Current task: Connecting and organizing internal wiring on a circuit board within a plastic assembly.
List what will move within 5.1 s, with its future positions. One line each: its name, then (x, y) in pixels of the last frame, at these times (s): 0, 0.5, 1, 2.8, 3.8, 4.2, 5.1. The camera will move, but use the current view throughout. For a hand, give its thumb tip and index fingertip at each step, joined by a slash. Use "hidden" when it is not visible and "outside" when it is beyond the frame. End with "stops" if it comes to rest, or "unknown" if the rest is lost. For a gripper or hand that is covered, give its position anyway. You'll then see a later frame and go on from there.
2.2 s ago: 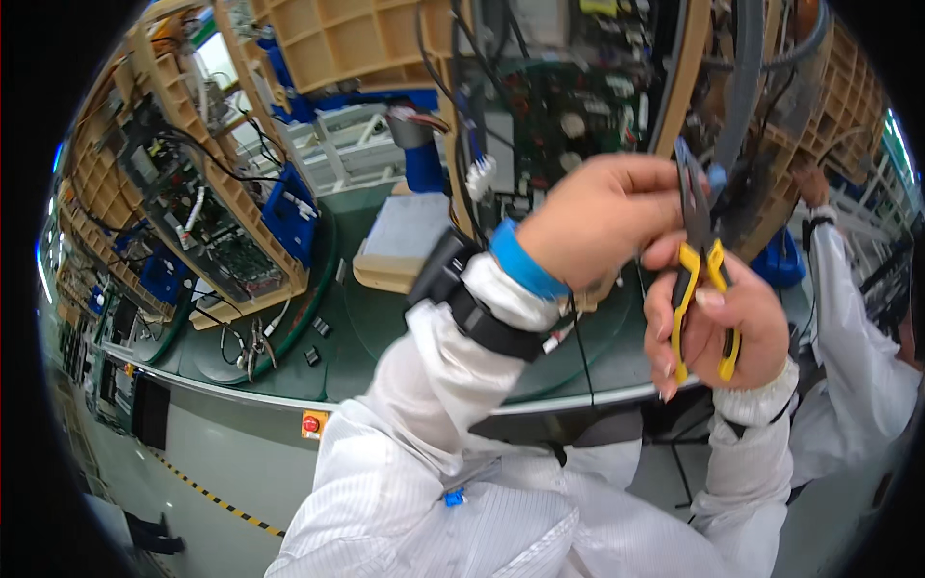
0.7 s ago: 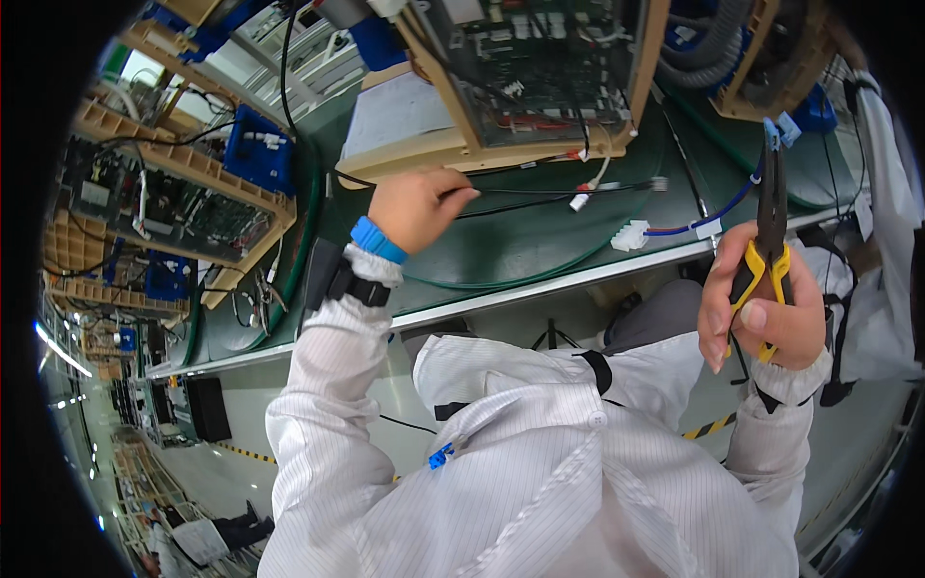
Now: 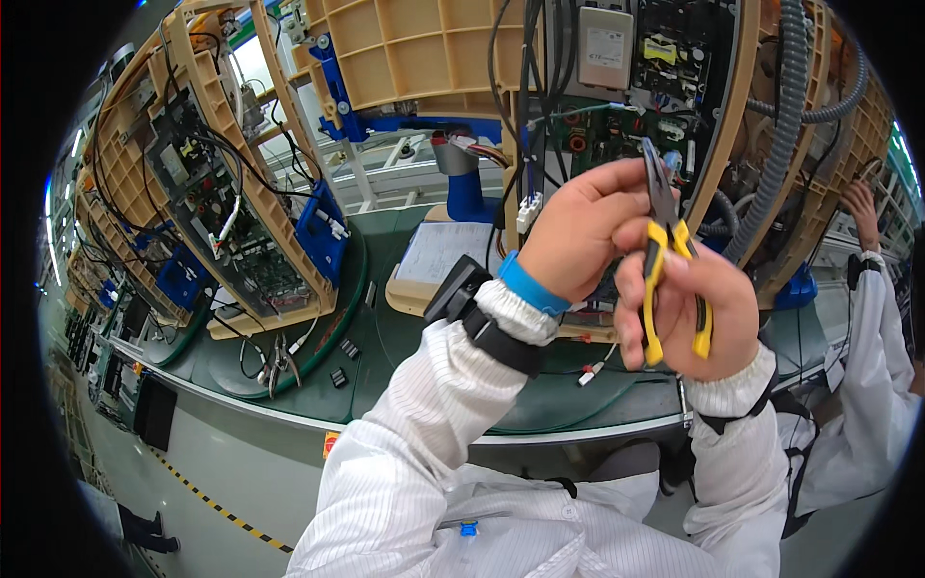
yellow-handled needle-nose pliers: (669, 243) (619, 157) (602, 140) (616, 169) (604, 157) (603, 158) (612, 151)
blue and brown wire harness with white connector: (672, 165) hidden hidden (580, 134) hidden hidden hidden
left hand: (646, 193)/(664, 169) (583, 121)/(597, 133) (548, 117)/(579, 117) (600, 153)/(605, 139) (568, 118)/(583, 134) (577, 150)/(579, 139) (585, 145)/(591, 125)
right hand: (681, 249)/(628, 237) (624, 142)/(588, 144) (608, 116)/(575, 119) (626, 164)/(578, 157) (623, 152)/(588, 127) (616, 148)/(589, 137) (617, 133)/(599, 128)

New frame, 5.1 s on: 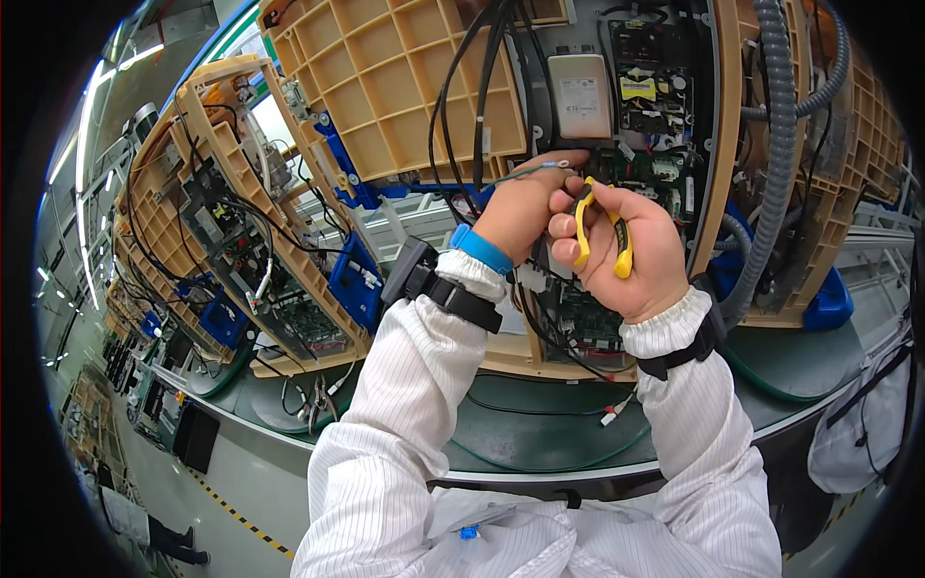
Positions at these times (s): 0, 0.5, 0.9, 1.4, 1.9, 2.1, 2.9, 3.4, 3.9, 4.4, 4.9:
left hand: (576, 197)/(584, 174) (575, 197)/(584, 159) (577, 186)/(589, 159) (570, 150)/(593, 161) (572, 153)/(601, 180) (555, 164)/(594, 184) (540, 169)/(581, 170) (533, 191)/(562, 198) (546, 167)/(587, 178) (557, 168)/(595, 175) (554, 166)/(589, 169)
right hand: (600, 186)/(579, 186) (599, 164)/(580, 161) (591, 173)/(571, 175) (599, 186)/(577, 191) (620, 201)/(580, 186) (602, 221)/(568, 190) (577, 194)/(562, 198) (589, 197)/(566, 190) (591, 190)/(567, 184) (578, 197)/(560, 188) (577, 185)/(558, 191)

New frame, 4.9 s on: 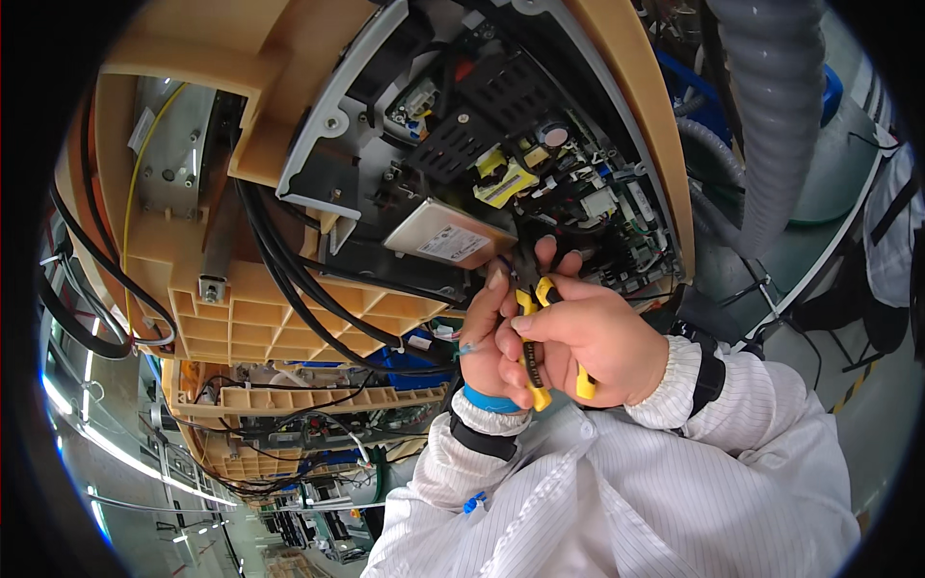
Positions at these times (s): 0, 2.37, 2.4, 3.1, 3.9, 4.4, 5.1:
yellow-handled needle-nose pliers: (538, 309) (586, 299) (586, 299) (581, 284) (582, 277) (581, 280) (578, 293)
left hand: (486, 282)/(518, 241) (492, 255)/(512, 244) (492, 255)/(511, 244) (494, 258)/(510, 269) (494, 256)/(507, 280) (489, 257)/(498, 284) (498, 255)/(513, 265)
right hand: (521, 316)/(509, 328) (576, 284)/(571, 305) (576, 284)/(570, 304) (569, 270)/(564, 317) (567, 252)/(565, 293) (566, 257)/(554, 291) (560, 283)/(574, 308)

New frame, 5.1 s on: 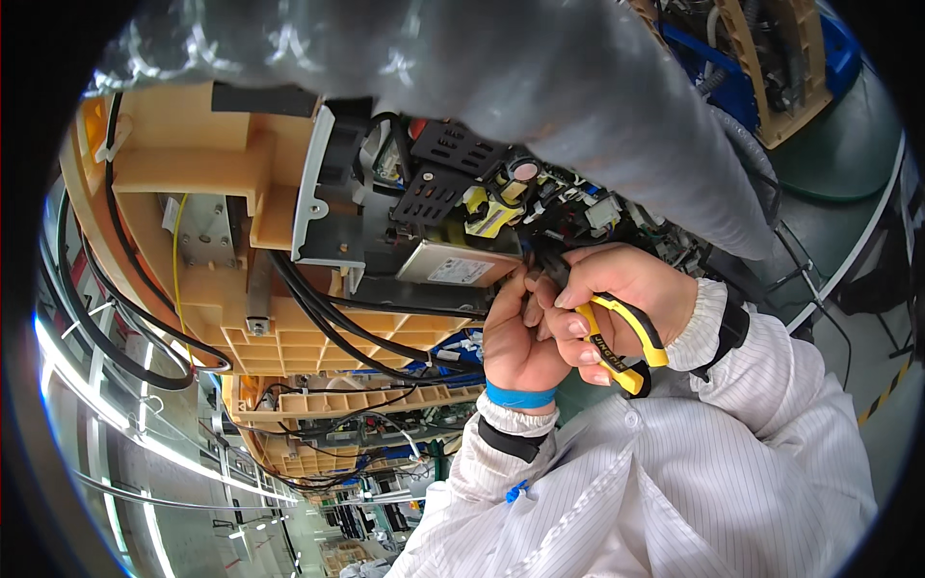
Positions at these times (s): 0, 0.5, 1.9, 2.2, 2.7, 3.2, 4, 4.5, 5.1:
yellow-handled needle-nose pliers: (587, 306) (585, 309) (683, 381) (730, 387) (754, 395) (761, 387) (763, 380) (772, 371) (771, 370)
blue and brown wire harness with white connector: hidden hidden (573, 372) (543, 310) (561, 304) (568, 306) (550, 270) (569, 255) (577, 243)
left hand: (519, 266)/(532, 276) (515, 266)/(527, 281) (494, 316)/(512, 309) (492, 262)/(517, 242) (502, 259)/(522, 254) (626, 334)/(629, 313) (615, 264)/(599, 245) (614, 236)/(597, 236) (614, 230)/(607, 229)
right hand: (570, 296)/(582, 322) (567, 305)/(561, 319) (674, 399)/(665, 398) (716, 401)/(707, 396) (751, 421)/(727, 393) (754, 413)/(739, 393) (757, 400)/(743, 385) (766, 389)/(753, 374) (766, 387)/(752, 375)

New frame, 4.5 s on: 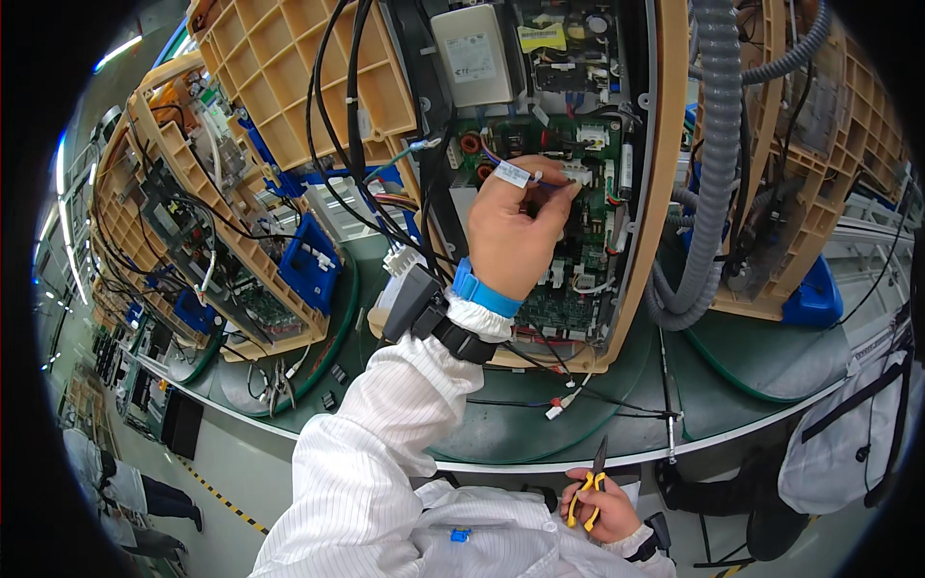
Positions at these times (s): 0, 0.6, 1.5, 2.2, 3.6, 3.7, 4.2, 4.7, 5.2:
yellow-handled needle-nose pliers: (593, 486) (589, 484) (589, 478) (590, 480) (510, 450) (481, 435) (480, 402) stops
black cable with red terminals: (499, 403) (499, 403) (499, 403) (499, 403) (499, 403) (499, 403) (412, 398) (347, 438) (242, 487)
left hand: (569, 194)/(559, 178) (572, 192)/(570, 182) (566, 203)/(562, 189) (574, 187)/(568, 173) (418, 466)/(425, 462) (423, 476)/(431, 474) (427, 484)/(435, 480) (356, 414)/(402, 409) (276, 467)/(277, 455)
right hand: (581, 494)/(572, 474) (580, 495)/(569, 476) (580, 491)/(571, 473) (582, 493)/(569, 476) (515, 460)/(518, 458) (492, 433)/(493, 437) (523, 400)/(517, 391) (523, 448)/(515, 441) (476, 456)/(466, 444)

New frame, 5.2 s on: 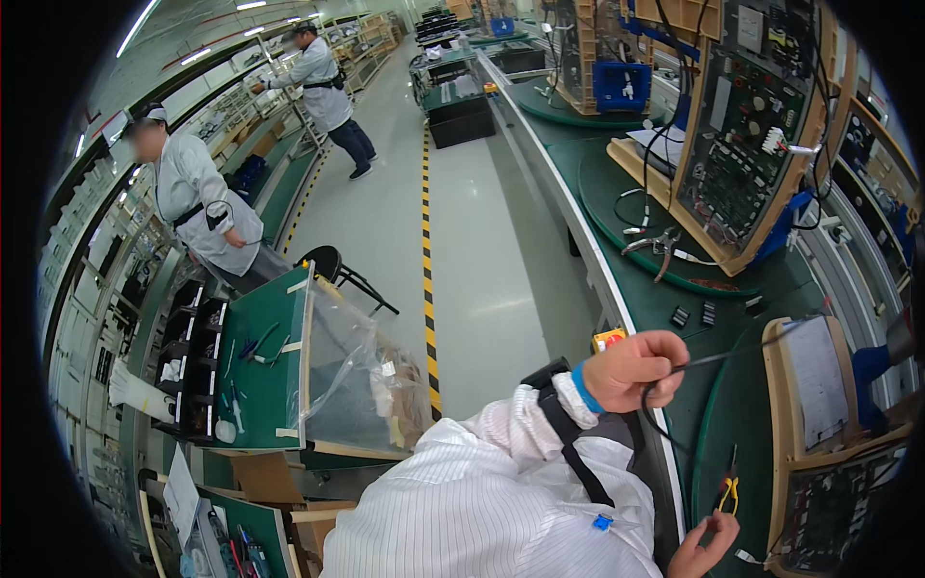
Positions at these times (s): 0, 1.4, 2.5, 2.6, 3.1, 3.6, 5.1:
black cable with red terminals: (665, 376) (563, 400) (850, 516) hidden hidden hidden hidden
left hand: (665, 364)/(681, 358) (609, 439)/(624, 426) (893, 342)/(895, 319) unknown
right hand: (703, 523)/(715, 512) (601, 479)/(599, 471) (737, 567)/(743, 555) outside unknown

